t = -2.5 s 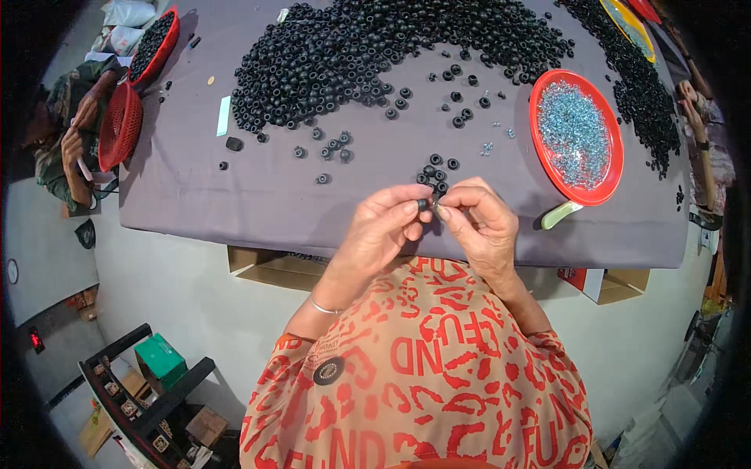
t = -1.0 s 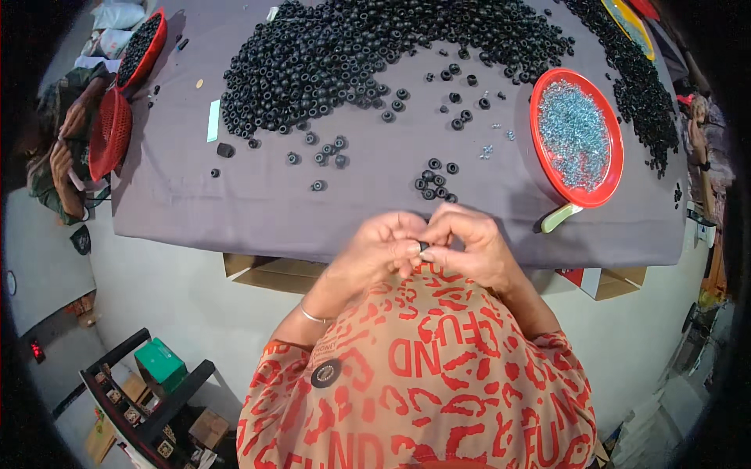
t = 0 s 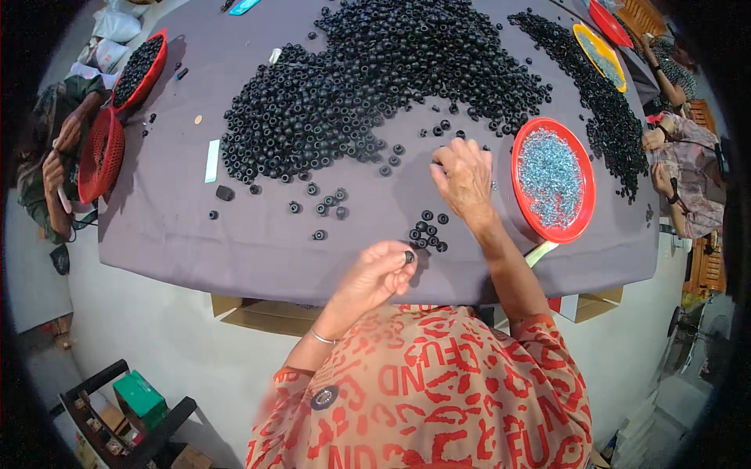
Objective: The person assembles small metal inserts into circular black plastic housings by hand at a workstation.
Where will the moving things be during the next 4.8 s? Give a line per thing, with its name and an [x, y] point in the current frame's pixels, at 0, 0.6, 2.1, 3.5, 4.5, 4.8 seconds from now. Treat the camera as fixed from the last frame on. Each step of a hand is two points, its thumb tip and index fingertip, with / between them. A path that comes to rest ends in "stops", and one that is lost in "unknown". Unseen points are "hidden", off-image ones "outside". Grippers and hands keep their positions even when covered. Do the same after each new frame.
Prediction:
round black plastic housing: [408, 257] [412, 262] [432, 266] [429, 303] [416, 318] [414, 310]
small black plastic plunger: hidden [451, 246] [452, 276] [443, 303] hidden hidden
left hand: [400, 254]/[409, 254] [402, 259]/[412, 260] [419, 263]/[426, 266] [423, 299]/[427, 299] [412, 315]/[418, 316] [408, 308]/[410, 314]
right hand: [439, 165]/[439, 159] [444, 252]/[443, 233] [449, 281]/[453, 268] [434, 307]/[435, 288] [416, 327]/[420, 314] [411, 318]/[417, 307]

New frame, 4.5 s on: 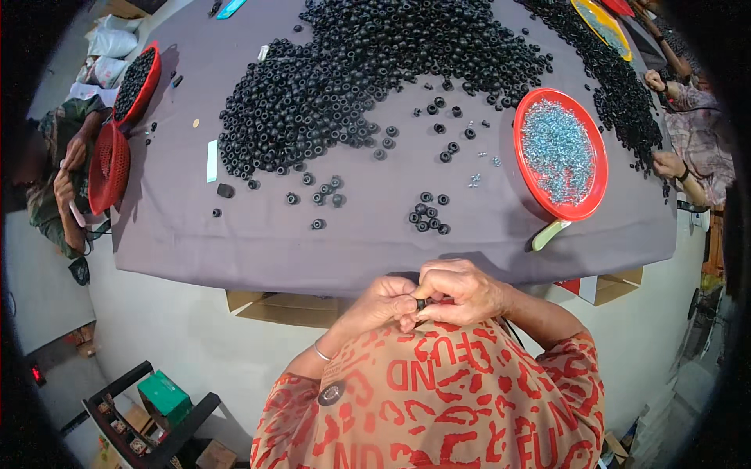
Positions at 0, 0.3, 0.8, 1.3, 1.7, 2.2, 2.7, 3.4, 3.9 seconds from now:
round black plastic housing: [453, 148] [453, 148] [440, 179] [424, 216] [437, 263] [422, 244] [407, 236] [415, 254] [422, 265]
small black plastic plunger: hidden hidden hidden hidden hidden [477, 210] [462, 208] hidden hidden
small metal spring: hidden hidden hidden hidden hidden hidden hidden [440, 243] [430, 266]
left hand: [416, 302]/[423, 302] [412, 294]/[414, 301] [363, 217]/[354, 213] [396, 219]/[401, 209] [424, 256]/[429, 260] [413, 243]/[418, 243] [402, 236]/[403, 234] [404, 250]/[411, 250] [414, 265]/[417, 261]
right hand: [421, 314]/[424, 301] [414, 305]/[420, 293] [461, 154]/[453, 142] [437, 223]/[433, 208] [438, 266]/[440, 258] [469, 221]/[473, 220] [478, 190]/[479, 183] [446, 248]/[447, 237] [434, 272]/[439, 263]

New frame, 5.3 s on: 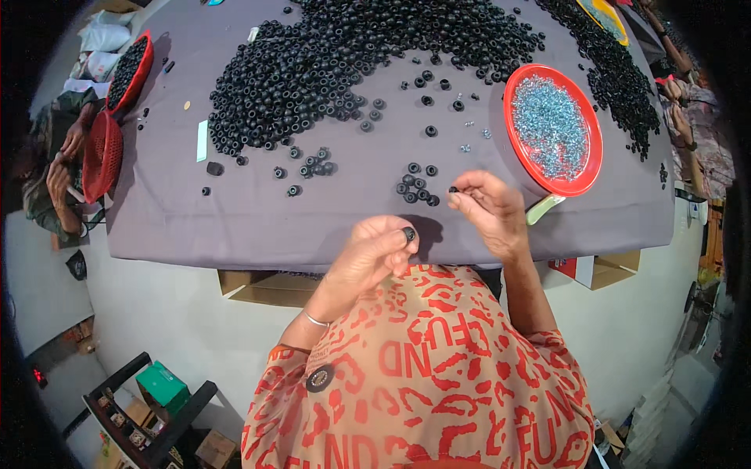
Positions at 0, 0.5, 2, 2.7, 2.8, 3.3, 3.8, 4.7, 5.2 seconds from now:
round black plastic housing: [408, 234] [419, 232] [418, 238] [424, 274] [425, 276] [410, 278] [328, 169] hidden hidden
small black plastic plunger: [453, 190] [442, 228] [429, 241] [430, 274] [431, 276] hidden hidden hidden hidden
left hand: [401, 230]/[408, 233] [405, 230]/[419, 229] [407, 235]/[417, 236] [420, 273]/[421, 272] [418, 271]/[421, 274] [409, 275]/[412, 284] [326, 187]/[319, 176] [433, 188]/[438, 197] [426, 191]/[432, 202]
right hand: [454, 201]/[455, 187] [449, 235]/[452, 223] [433, 244]/[438, 235] [431, 286]/[420, 264] [432, 287]/[423, 267] [410, 289]/[417, 272] [482, 144]/[482, 134] [445, 201]/[451, 190] [445, 204]/[445, 194]

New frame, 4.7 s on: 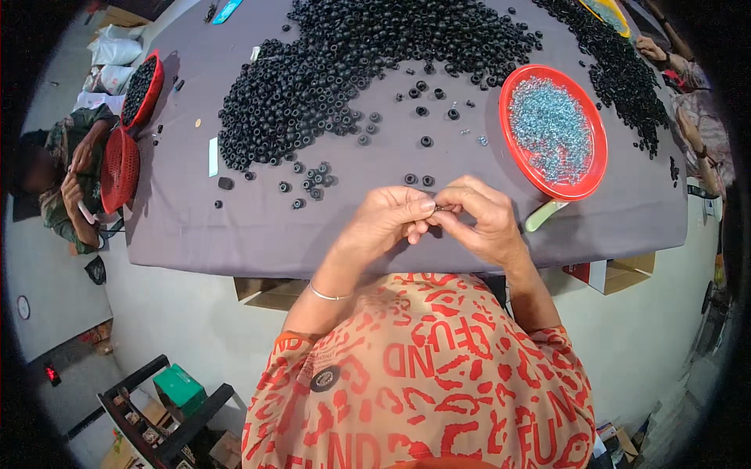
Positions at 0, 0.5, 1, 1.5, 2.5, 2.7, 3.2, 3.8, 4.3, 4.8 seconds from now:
round black plastic housing: [426, 142] [426, 142] [426, 142] [426, 142] [426, 142] [426, 142] [426, 142] [416, 154] [413, 202] [416, 266]
small metal spring: [438, 208] [433, 211] [438, 200] [437, 202] [447, 172] [452, 169] [466, 165] [455, 167] [422, 202] hidden
small metal spring: [434, 206] [429, 210] hidden hidden [440, 170] [433, 161] hidden hidden hidden [443, 169]
left hand: [427, 200]/[433, 208] [420, 203]/[427, 213] [429, 198]/[430, 208] [432, 206]/[429, 200] [422, 158]/[431, 178] [421, 154]/[432, 173] [443, 171]/[441, 159] [413, 160]/[411, 148] [398, 206]/[409, 190] [410, 264]/[411, 235]
right hand: [439, 212]/[443, 201] [440, 214]/[438, 205] [443, 206]/[442, 203] [447, 202]/[445, 204] [451, 177]/[452, 177] [458, 171]/[457, 171] [471, 167]/[473, 163] [460, 169]/[463, 164] [432, 205]/[434, 198] [423, 271]/[418, 257]

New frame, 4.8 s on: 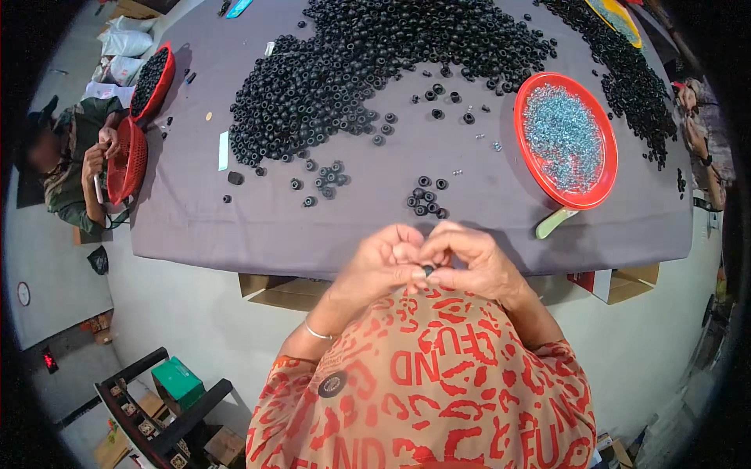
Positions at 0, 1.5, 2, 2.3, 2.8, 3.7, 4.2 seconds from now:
round black plastic housing: [427, 270] [408, 222] [421, 237] [422, 234] [423, 236] [426, 242] [425, 265]
small black plastic plunger: hidden [444, 195] [448, 225] [448, 223] [437, 241] [436, 245] hidden
left hand: [421, 267]/[423, 238] [398, 218]/[411, 216] [410, 233]/[419, 235] [411, 230]/[420, 233] [409, 235]/[426, 230] [413, 240]/[428, 238] [418, 259]/[426, 257]
right hand: [433, 275]/[430, 261] [441, 207]/[441, 187] [450, 234]/[445, 214] [453, 231]/[451, 215] [446, 242]/[448, 234] [446, 248]/[447, 237] [436, 279]/[419, 255]

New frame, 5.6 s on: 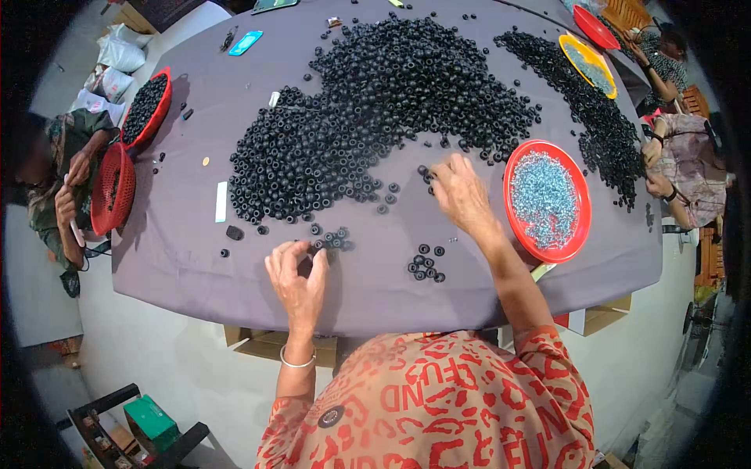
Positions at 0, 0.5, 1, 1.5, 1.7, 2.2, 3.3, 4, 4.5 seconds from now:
round black plastic housing: hidden hidden hidden hidden hidden hidden [399, 251] [421, 290] [422, 291]
small metal spring: hidden hidden hidden hidden hidden hidden [451, 246] [452, 287] [444, 297]
handful of black plastic housings: hidden [422, 138] [428, 217] [431, 220] [423, 218] [418, 213] [427, 221] stops
left hand: [320, 255]/[309, 249] [393, 244]/[382, 215] [399, 256]/[394, 227] [391, 264]/[389, 244] [394, 240]/[390, 220] [394, 235]/[389, 222] [390, 257]/[395, 239] [408, 295]/[419, 280] [411, 292]/[419, 277]
right hand: [439, 178]/[437, 165] [405, 153]/[406, 132] [431, 245]/[420, 228] [472, 220]/[471, 211] [427, 202]/[423, 191] [422, 232]/[412, 217] [455, 248]/[454, 242] [456, 292]/[459, 284] [450, 301]/[452, 293]

